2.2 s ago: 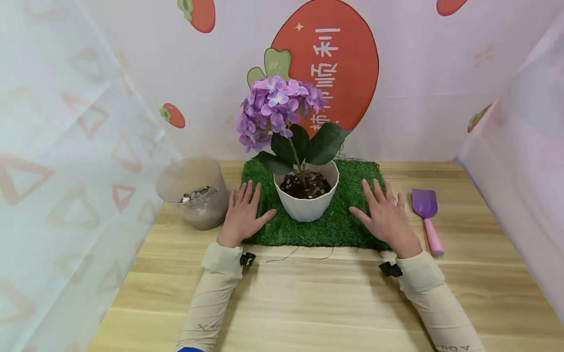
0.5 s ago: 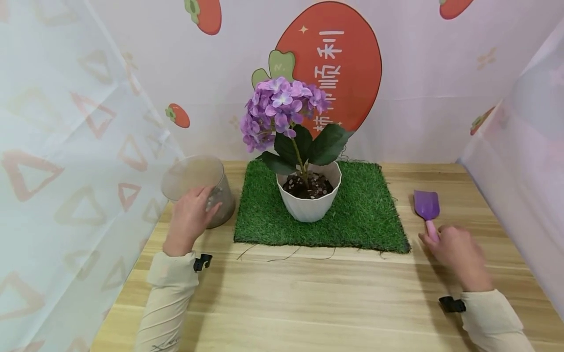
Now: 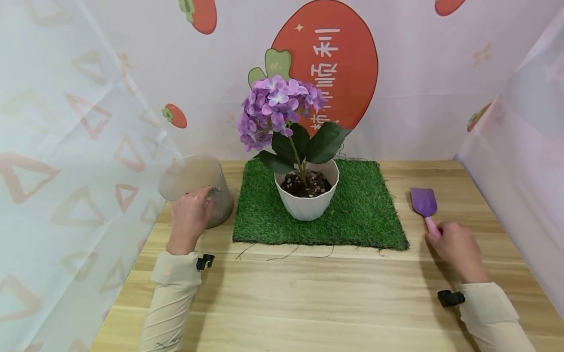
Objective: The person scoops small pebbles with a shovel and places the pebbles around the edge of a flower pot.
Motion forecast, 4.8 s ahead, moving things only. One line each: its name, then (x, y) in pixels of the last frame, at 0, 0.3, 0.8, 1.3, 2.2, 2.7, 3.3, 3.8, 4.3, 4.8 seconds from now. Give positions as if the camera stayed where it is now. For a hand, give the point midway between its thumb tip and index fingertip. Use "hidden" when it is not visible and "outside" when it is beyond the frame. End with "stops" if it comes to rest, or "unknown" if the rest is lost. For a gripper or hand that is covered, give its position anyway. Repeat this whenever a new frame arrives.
purple shovel with pink handle: (426, 214) (428, 212) (432, 208) (432, 207) (422, 200) (418, 202) (413, 204) (395, 204) (394, 209) (388, 207)
translucent plastic tub of pebbles: (197, 189) (197, 190) (197, 190) (197, 191) (204, 195) (232, 205) (250, 216) stops
left hand: (210, 195) (210, 195) (209, 195) (210, 195) (207, 201) (231, 214) (256, 231) (262, 232) (259, 225) (237, 191)
right hand: (429, 235) (437, 227) (441, 216) (441, 211) (433, 203) (430, 203) (427, 205) (412, 203) (406, 206) (399, 203)

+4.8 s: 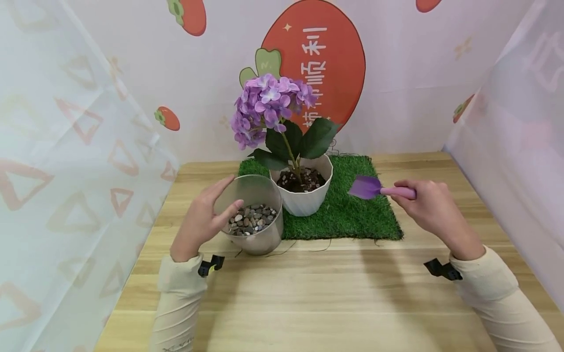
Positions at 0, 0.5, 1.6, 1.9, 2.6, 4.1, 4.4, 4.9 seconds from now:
purple shovel with pink handle: (378, 190) (369, 186) (332, 179) (310, 181) (273, 192) (260, 208) stops
right hand: (391, 193) (382, 188) (342, 177) (320, 174) (274, 188) (261, 203) (260, 203) (264, 202)

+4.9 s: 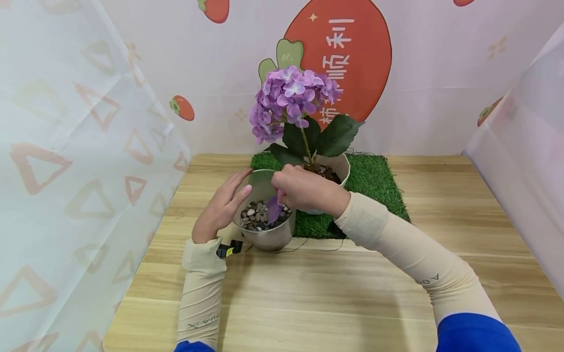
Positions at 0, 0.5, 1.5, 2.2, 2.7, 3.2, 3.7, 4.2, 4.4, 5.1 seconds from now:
right hand: (281, 198) (279, 197) (275, 203) (276, 202) (274, 202) (270, 202) (271, 200) (270, 200) (270, 203) (268, 205)

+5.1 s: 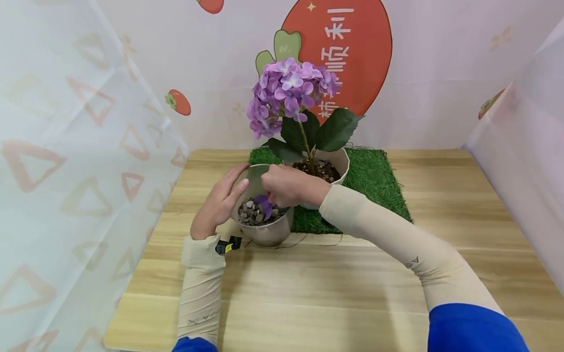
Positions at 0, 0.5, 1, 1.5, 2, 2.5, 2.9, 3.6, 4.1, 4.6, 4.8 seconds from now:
purple shovel with pink handle: (265, 203) (265, 205) (263, 205) (262, 204) (264, 200) (266, 194) (269, 191) (281, 185) (303, 180) (336, 173) (345, 172)
scoop of small pebbles: hidden hidden hidden hidden hidden (247, 203) (246, 200) (255, 192) (277, 181) (307, 171) (318, 171)
right hand: (267, 201) (264, 205) (263, 203) (259, 202) (262, 197) (266, 189) (271, 187) (289, 180) (316, 175) (347, 170) (355, 170)

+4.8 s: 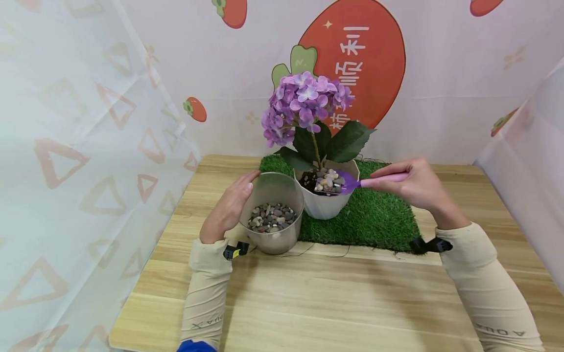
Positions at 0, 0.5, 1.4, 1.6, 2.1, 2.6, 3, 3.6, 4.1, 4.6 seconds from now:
purple shovel with pink handle: (355, 183) (346, 183) (351, 178) (344, 177) (351, 175) (339, 173) (318, 178) (291, 191) (291, 200) (288, 203)
right hand: (365, 181) (350, 181) (355, 177) (349, 176) (356, 173) (343, 171) (320, 175) (304, 177) (288, 190) (279, 197)

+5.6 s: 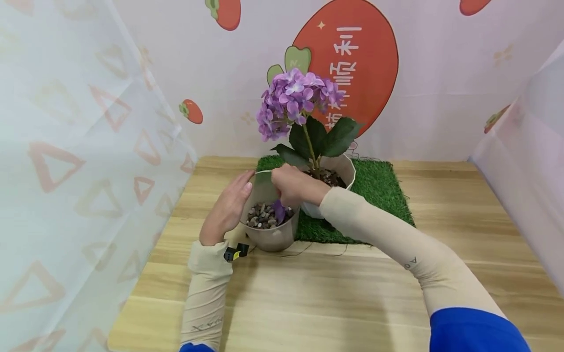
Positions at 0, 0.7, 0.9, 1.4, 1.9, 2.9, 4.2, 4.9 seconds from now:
purple shovel with pink handle: (280, 210) (272, 211) (273, 212) (269, 210) (268, 212) (274, 202) (304, 184) (350, 172)
scoop of small pebbles: hidden hidden hidden hidden hidden (254, 212) (278, 190) (321, 174)
right hand: (280, 198) (271, 207) (271, 210) (269, 211) (266, 211) (276, 200) (314, 182) (360, 173)

